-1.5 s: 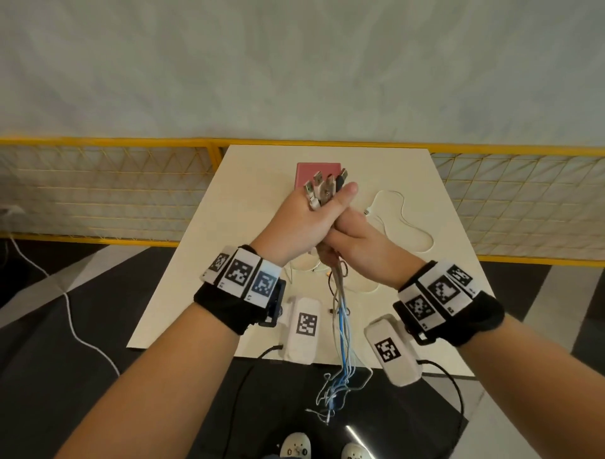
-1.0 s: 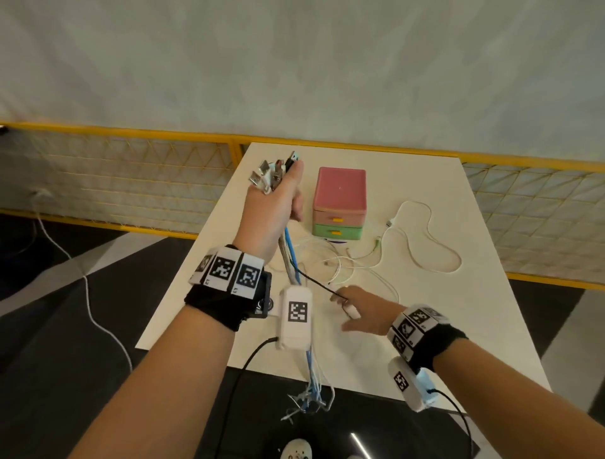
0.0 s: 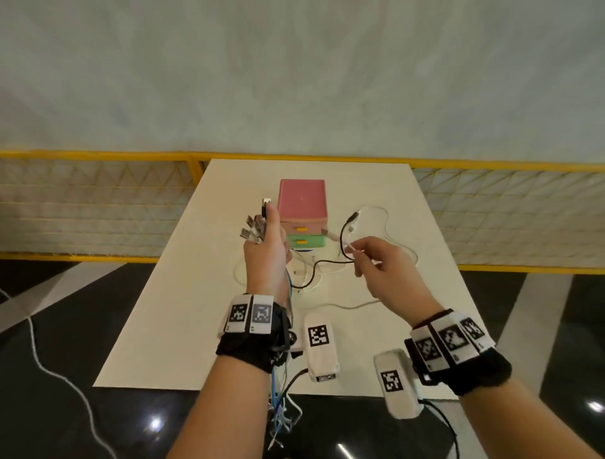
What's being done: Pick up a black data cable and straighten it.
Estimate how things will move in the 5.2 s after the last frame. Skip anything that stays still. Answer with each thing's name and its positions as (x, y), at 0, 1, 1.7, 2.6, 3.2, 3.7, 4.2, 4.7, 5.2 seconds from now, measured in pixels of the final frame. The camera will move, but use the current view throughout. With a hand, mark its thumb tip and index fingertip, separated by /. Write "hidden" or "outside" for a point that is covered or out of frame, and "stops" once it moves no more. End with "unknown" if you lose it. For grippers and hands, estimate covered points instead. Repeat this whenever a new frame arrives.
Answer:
bundle of data cables: (282, 298) (311, 295) (290, 256) (275, 295) (244, 307) (253, 299) (263, 298) (252, 303) (260, 294)
white data cable: (354, 265) (338, 240) (334, 236) (334, 201) (310, 193) (321, 183) (316, 180) (305, 183) (319, 136)
black data cable: (326, 261) (323, 283) (323, 270) (281, 266) (287, 276) (291, 284) (277, 257) (293, 255) (308, 254)
left hand: (271, 203)/(277, 235) (331, 199)/(332, 217) (276, 148)/(288, 149) (327, 186)/(328, 187) (260, 160)/(260, 160) (275, 159)/(279, 153) (290, 166)/(295, 171) (277, 166)/(286, 129) (284, 155)/(290, 159)
right hand: (355, 250)/(347, 252) (340, 233)/(333, 244) (355, 261)/(356, 279) (335, 199)/(332, 211) (346, 204)/(341, 216) (345, 202)/(341, 210) (328, 195)/(323, 205) (330, 194)/(317, 187) (353, 207)/(346, 214)

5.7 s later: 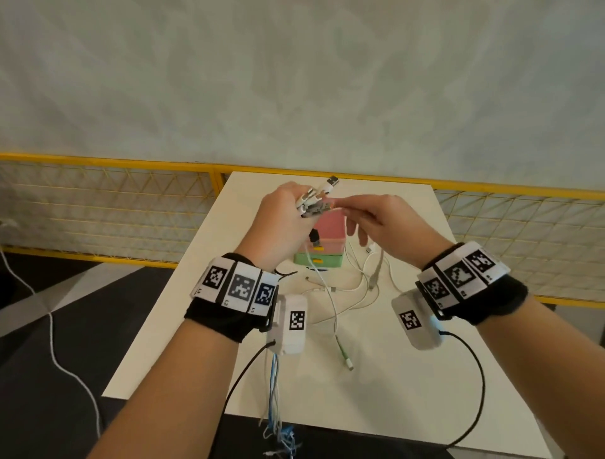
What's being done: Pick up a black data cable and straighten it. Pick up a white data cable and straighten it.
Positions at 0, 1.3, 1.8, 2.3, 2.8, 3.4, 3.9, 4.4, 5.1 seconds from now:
bundle of data cables: (277, 326) (376, 400) (317, 323) (284, 326) (287, 329) (314, 337) (327, 327) (296, 335) (313, 349)
black data cable: (286, 274) (368, 391) (335, 365) (314, 349) (322, 351) hidden hidden hidden hidden
white data cable with green plug: (334, 308) (334, 308) (334, 308) (334, 308) (346, 311) (356, 316) (344, 318) (360, 315) (391, 316)
left hand: (329, 203)/(327, 203) (409, 284)/(425, 244) (313, 184)/(293, 227) (282, 229)/(286, 256) (280, 240)/(282, 252) (332, 250)/(335, 260) (334, 242)/(334, 255) (327, 235)/(327, 245) (371, 252)/(364, 247)
right hand: (346, 209)/(330, 204) (358, 343)/(355, 362) (323, 366)/(326, 366) (358, 349)/(333, 333) (339, 337)/(333, 334) (354, 288)/(344, 305) (341, 293)/(336, 311) (375, 279)/(376, 288) (373, 261)/(377, 270)

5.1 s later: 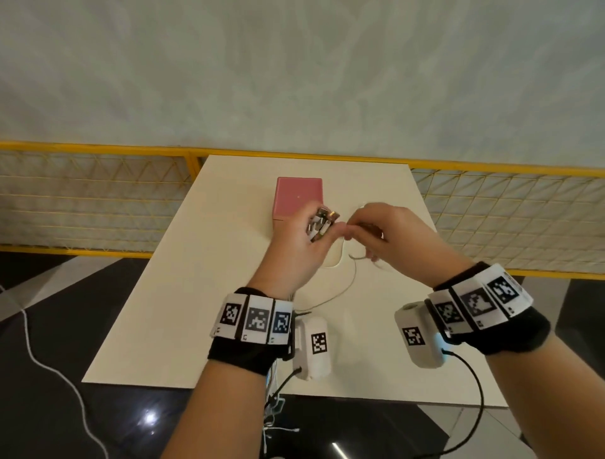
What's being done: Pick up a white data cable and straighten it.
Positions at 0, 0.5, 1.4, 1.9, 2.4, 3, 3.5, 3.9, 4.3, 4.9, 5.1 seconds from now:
bundle of data cables: (288, 317) (282, 332) (241, 367) (317, 329) (339, 354) (346, 338) (341, 308) (308, 296) (278, 257) (252, 275) (265, 279)
black data cable: hidden hidden (264, 369) (293, 363) (320, 357) (324, 345) (329, 323) (333, 307) (304, 296) (271, 284) (278, 283)
white data cable with green plug: (348, 265) (342, 295) (350, 412) (348, 355) (346, 302) hidden hidden hidden hidden hidden hidden
left hand: (342, 221)/(336, 217) (342, 236)/(334, 225) (268, 243)/(256, 256) (342, 229)/(340, 253) (339, 230)/(368, 245) (379, 224)/(398, 226) (361, 223)/(340, 178) (338, 239)/(339, 241) (293, 167)/(299, 195) (254, 188)/(240, 216) (264, 194)/(255, 220)
right hand: (345, 230)/(349, 239) (349, 232)/(346, 237) (351, 343)/(369, 363) (290, 328)/(300, 345) (305, 273)/(322, 306) (301, 283)/(323, 284) (316, 238)/(318, 241) (299, 211)/(309, 191) (263, 260)/(262, 263) (305, 294)/(304, 277) (316, 284)/(314, 262)

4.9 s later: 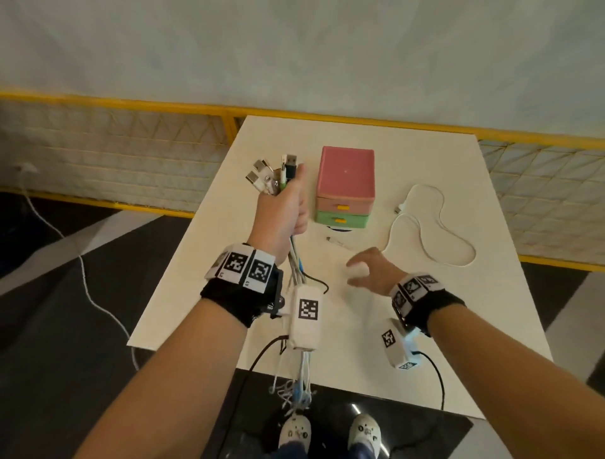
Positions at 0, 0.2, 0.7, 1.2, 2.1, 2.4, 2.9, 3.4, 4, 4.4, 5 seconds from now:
bundle of data cables: (297, 270) (310, 274) (320, 287) (351, 285) (263, 299) (309, 346) (338, 375) (366, 347) (391, 397) (403, 428) (411, 434)
black data cable: (318, 282) (325, 280) (331, 291) (365, 301) (283, 305) (332, 362) (364, 400) (394, 400) (382, 414) (375, 423) (366, 434)
long white data cable: (437, 222) (437, 222) (456, 245) (445, 242) (472, 226) (427, 304) (421, 376) (402, 383) hidden hidden hidden
left hand: (304, 167)/(287, 201) (314, 173)/(303, 207) (321, 187)/(348, 204) (366, 169)/(372, 206) (277, 141)/(278, 176) (439, 243)/(430, 256) (448, 232)/(423, 303) (473, 210)/(523, 308) (491, 317)/(501, 339) (454, 360)/(439, 261) (467, 312)/(430, 300)
right hand: (347, 284)/(347, 263) (359, 272)/(357, 247) (378, 252)/(374, 258) (376, 249)/(369, 274) (489, 263)/(474, 289) (466, 258)/(456, 270) (439, 430)/(442, 315) (382, 391)/(378, 381) (380, 356)/(372, 320) (375, 341)/(392, 368) (375, 319)/(376, 377)

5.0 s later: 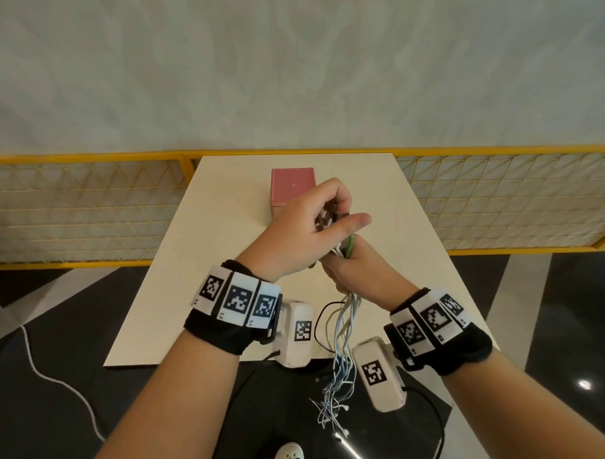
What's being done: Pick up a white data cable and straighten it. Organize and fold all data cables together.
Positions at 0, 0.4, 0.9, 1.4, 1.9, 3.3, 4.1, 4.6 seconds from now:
bundle of data cables: (348, 308) (352, 298) (333, 294) (352, 301) (333, 250) (326, 225) (305, 207) (321, 186)
black data cable: (320, 317) (318, 317) (306, 317) (334, 313) (369, 313) hidden hidden hidden
left hand: (361, 215)/(342, 217) (362, 202)/(358, 214) (336, 191)/(324, 214) (350, 218)/(340, 236) (292, 163)/(297, 162) (310, 189)/(290, 223) (297, 184)/(295, 210) (317, 186)/(308, 197)
right hand: (317, 249)/(318, 271) (329, 237)/(335, 246) (312, 245)/(312, 246) (326, 241)/(331, 249) (331, 263)/(338, 276) (325, 244)/(330, 241) (293, 217)/(298, 216) (317, 194)/(319, 190)

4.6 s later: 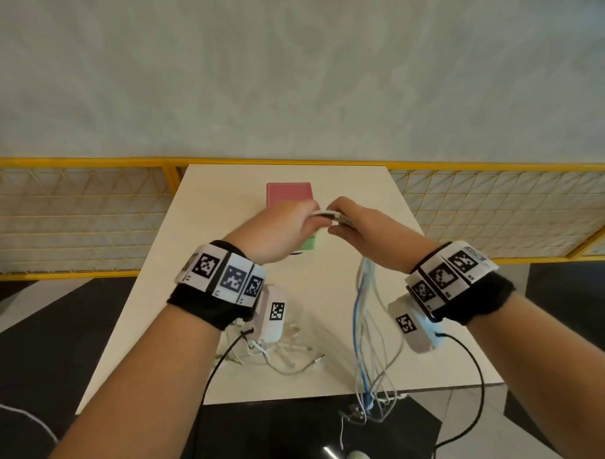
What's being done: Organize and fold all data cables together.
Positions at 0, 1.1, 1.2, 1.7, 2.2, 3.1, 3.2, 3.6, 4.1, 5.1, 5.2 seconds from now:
bundle of data cables: (333, 217) (327, 171) (340, 201) (342, 235) (383, 239) (362, 242) (362, 243) (374, 247) (384, 260) (394, 267) (394, 271)
left hand: (329, 218)/(318, 228) (314, 174)/(312, 189) (335, 201)/(324, 210) (347, 236)/(338, 222) (340, 237)/(335, 244) (345, 245)/(330, 257) (348, 245)/(333, 257) (339, 262)/(341, 252) (358, 258)/(366, 240) (400, 190)/(411, 196) (409, 188)/(407, 202)
right hand: (329, 226)/(330, 220) (384, 206)/(371, 174) (368, 217)/(357, 173) (340, 234)/(328, 216) (353, 252)/(332, 220) (367, 238)/(362, 236) (359, 248)/(355, 236) (340, 262)/(340, 245) (354, 258)/(351, 261) (359, 235)/(367, 236) (358, 229)/(366, 207)

